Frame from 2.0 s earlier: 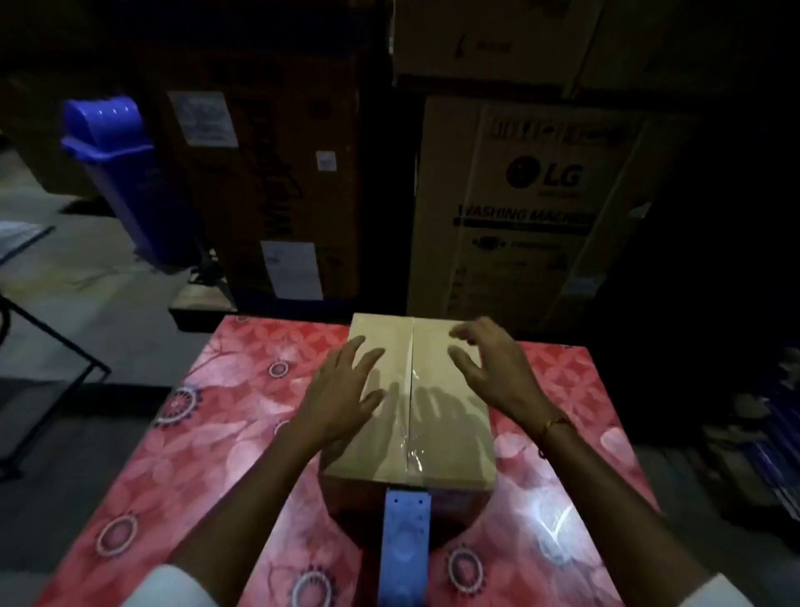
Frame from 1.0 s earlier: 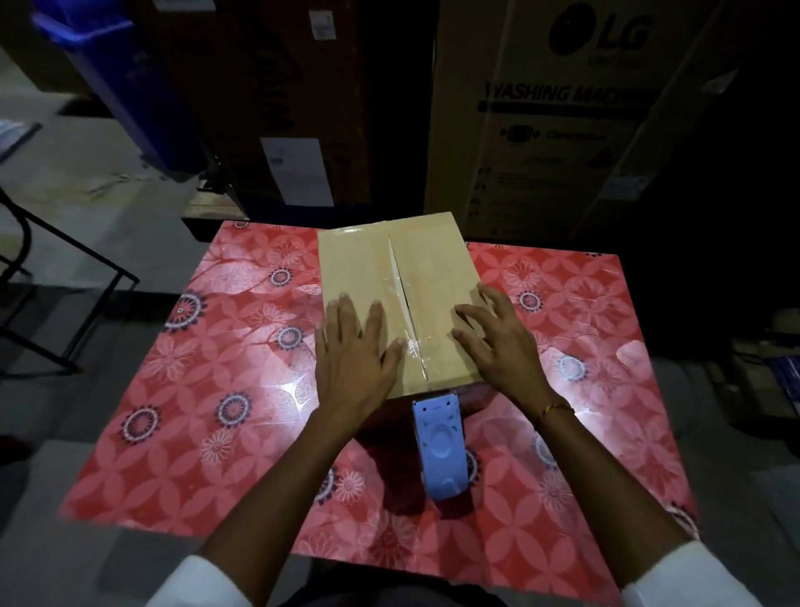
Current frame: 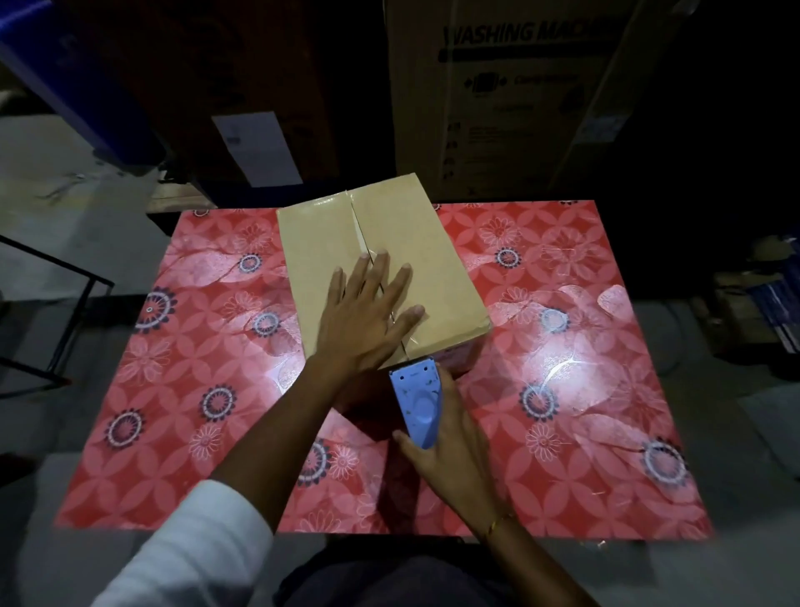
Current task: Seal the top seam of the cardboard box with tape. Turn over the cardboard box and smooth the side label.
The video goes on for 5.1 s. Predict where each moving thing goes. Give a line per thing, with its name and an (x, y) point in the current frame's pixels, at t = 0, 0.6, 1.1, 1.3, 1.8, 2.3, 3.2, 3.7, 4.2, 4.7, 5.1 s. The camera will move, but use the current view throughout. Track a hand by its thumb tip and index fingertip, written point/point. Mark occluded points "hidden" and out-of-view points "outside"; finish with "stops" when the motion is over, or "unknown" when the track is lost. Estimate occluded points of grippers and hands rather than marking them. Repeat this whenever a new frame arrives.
blue tape dispenser with clear tape roll: (422, 411) (428, 431) (431, 441) (432, 446) (431, 439) (444, 439) (464, 488) (538, 431) (546, 423) (551, 419) (551, 419)
left hand: (413, 304)/(404, 264) (416, 305)/(405, 262) (416, 304)/(403, 262) (416, 305)/(403, 262) (416, 305)/(403, 263) (416, 305)/(404, 263) (416, 305)/(402, 265) (528, 429)/(521, 410) (532, 422)/(534, 414) (364, 431)/(373, 423) (323, 385)/(316, 367)
right hand: (393, 435)/(437, 362) (408, 459)/(441, 389) (405, 469)/(445, 397) (402, 475)/(448, 401) (411, 447)/(441, 409) (413, 432)/(443, 400) (448, 476)/(461, 457) (559, 408)/(540, 407) (566, 390)/(553, 390) (474, 348)/(487, 303) (456, 328)/(451, 300)

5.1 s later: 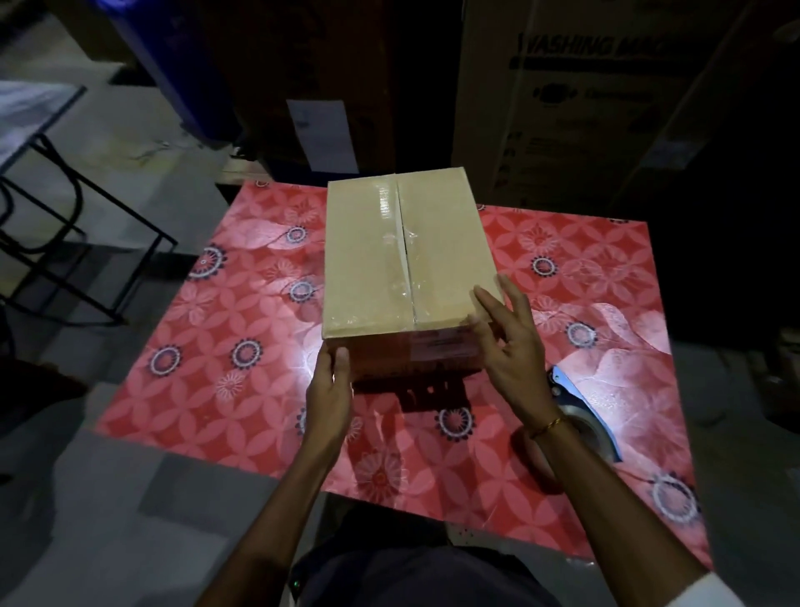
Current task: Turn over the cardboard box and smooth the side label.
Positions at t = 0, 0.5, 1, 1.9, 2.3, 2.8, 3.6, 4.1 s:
brown cardboard box: (409, 270) (390, 273) (389, 259) (391, 242) (390, 242) (389, 240) stops
left hand: (341, 347)/(337, 332) (287, 224)/(284, 265) (287, 181)/(279, 157) (338, 144)/(346, 153) (338, 143)/(345, 153) (340, 143)/(343, 152) (341, 140)/(343, 152) (353, 139)/(346, 152)
right hand: (474, 315)/(475, 290) (464, 218)/(474, 202) (409, 157)/(427, 173) (389, 154)/(425, 159) (386, 146)/(426, 158) (369, 142)/(409, 160) (375, 130)/(404, 153) (358, 184)/(402, 152)

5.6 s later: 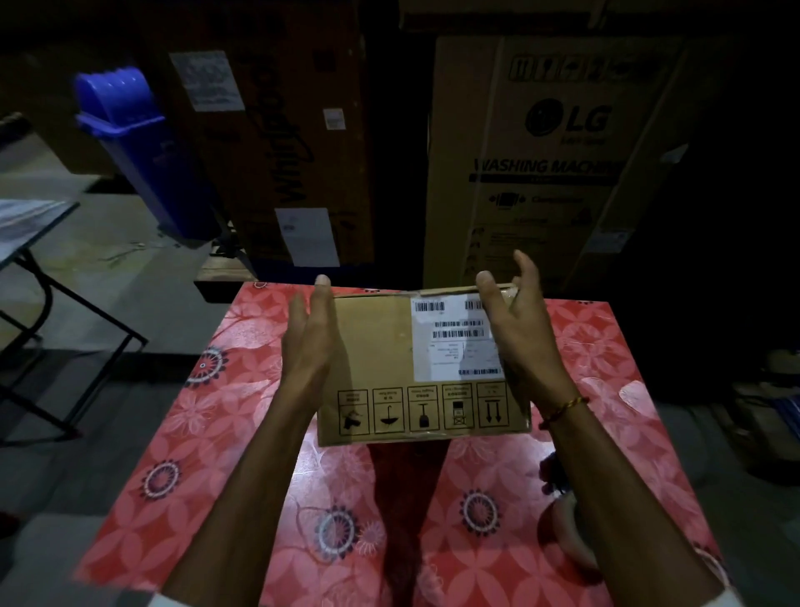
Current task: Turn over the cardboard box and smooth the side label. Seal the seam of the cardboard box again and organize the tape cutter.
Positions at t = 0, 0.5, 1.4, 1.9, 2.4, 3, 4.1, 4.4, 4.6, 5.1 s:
brown cardboard box: (421, 363) (427, 360) (430, 363) (419, 361) (405, 355) (394, 352) (325, 352) stops
blue tape dispenser with clear tape roll: (569, 516) (569, 516) (569, 516) (588, 514) (564, 467) (479, 397) (503, 482) (509, 519) (519, 530) (525, 534)
left hand: (322, 278)/(322, 290) (357, 375)/(366, 338) (464, 400)/(459, 371) (484, 428)/(485, 385) (448, 395)/(442, 367) (418, 384)/(412, 349) (494, 438)/(499, 444) (502, 474)/(508, 479) (506, 485)/(516, 488) (529, 479)/(524, 470)
right hand: (484, 274)/(517, 249) (501, 377)/(497, 339) (566, 425)/(551, 398) (594, 504)/(589, 463) (568, 461)/(562, 446) (483, 388)/(477, 376) (506, 475)/(498, 453) (533, 489)/(525, 459) (525, 474)/(522, 462) (525, 466)/(528, 470)

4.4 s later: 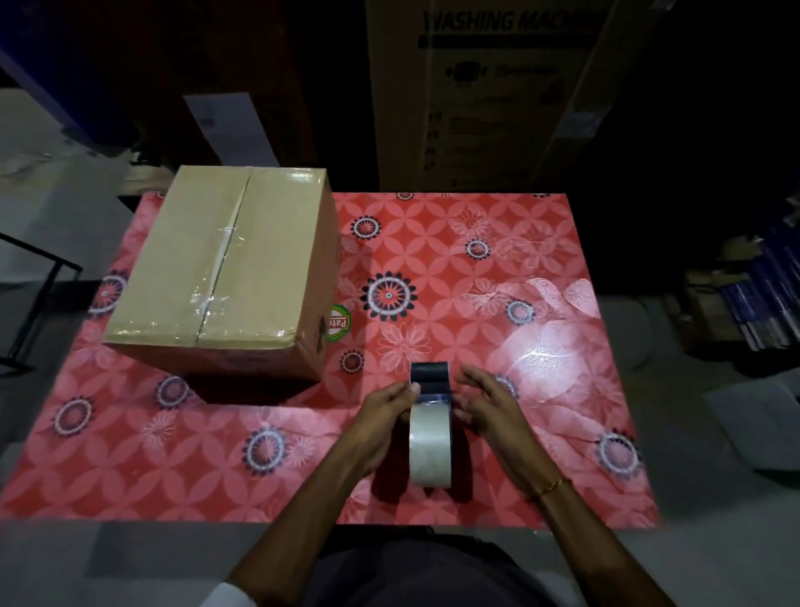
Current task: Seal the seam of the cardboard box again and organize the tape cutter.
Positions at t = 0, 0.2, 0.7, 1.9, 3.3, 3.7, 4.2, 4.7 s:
blue tape dispenser with clear tape roll: (431, 428) (441, 438) (444, 442) (447, 464) stops
left hand: (425, 386)/(435, 389) (430, 396)/(443, 397) (452, 389)/(450, 380) (433, 388)/(436, 397) (417, 382)/(432, 392) (428, 395)/(431, 398) stops
right hand: (459, 397)/(454, 368) (449, 384)/(449, 372) (448, 377)/(451, 381) (451, 381)/(460, 385) (457, 388)/(457, 395) (458, 392)/(457, 397) (462, 396)/(453, 396) (464, 396)/(453, 401)

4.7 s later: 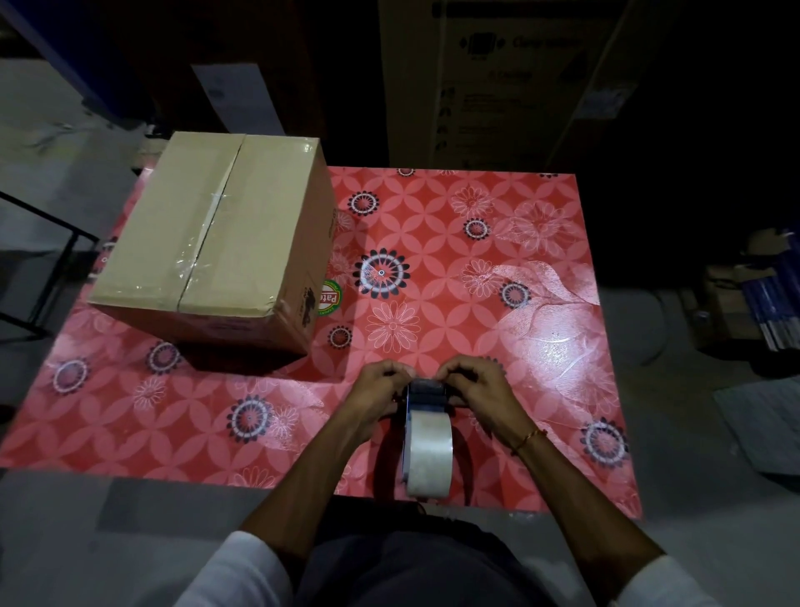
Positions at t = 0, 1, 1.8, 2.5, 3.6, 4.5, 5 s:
left hand: (410, 378)/(416, 379) (412, 373)/(417, 380) (424, 374)/(420, 379) (422, 371)/(419, 376) (430, 366)/(430, 373) (423, 376)/(420, 381) (425, 382)/(417, 384)
right hand: (449, 376)/(437, 380) (444, 375)/(430, 382) (442, 372)/(427, 379) (448, 353)/(436, 365) (433, 366)/(429, 373) (432, 372)/(431, 380) (430, 379)/(431, 382)

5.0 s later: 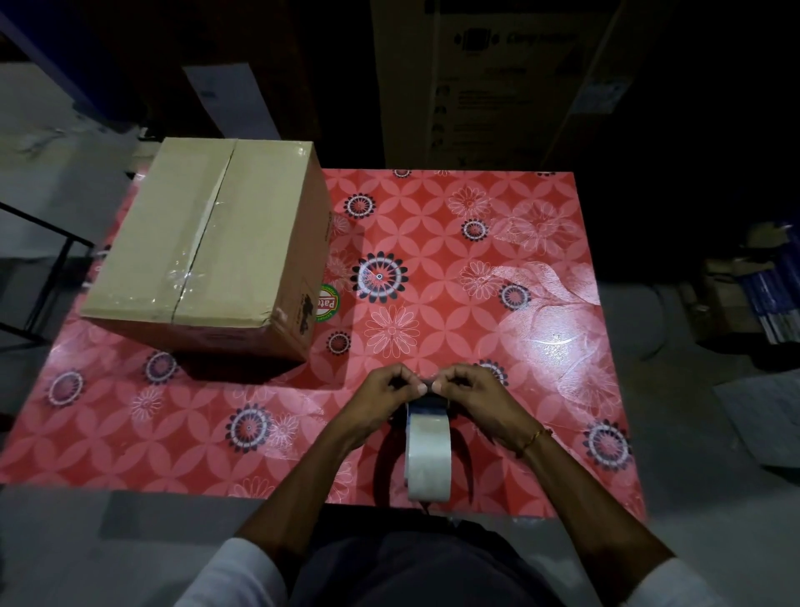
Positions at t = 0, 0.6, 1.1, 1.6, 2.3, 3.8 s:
blue tape dispenser with clear tape roll: (428, 446) (428, 446) (428, 445) (426, 440) (446, 371) (491, 340)
left hand: (426, 388)/(418, 390) (427, 388)/(417, 391) (425, 374)/(423, 384) (418, 367)/(425, 382) (398, 286)/(410, 301) (476, 303)/(465, 288)
right hand: (431, 385)/(432, 387) (428, 385)/(433, 391) (433, 370)/(428, 380) (445, 363)/(432, 368) (468, 352)/(445, 349) (503, 323)/(509, 297)

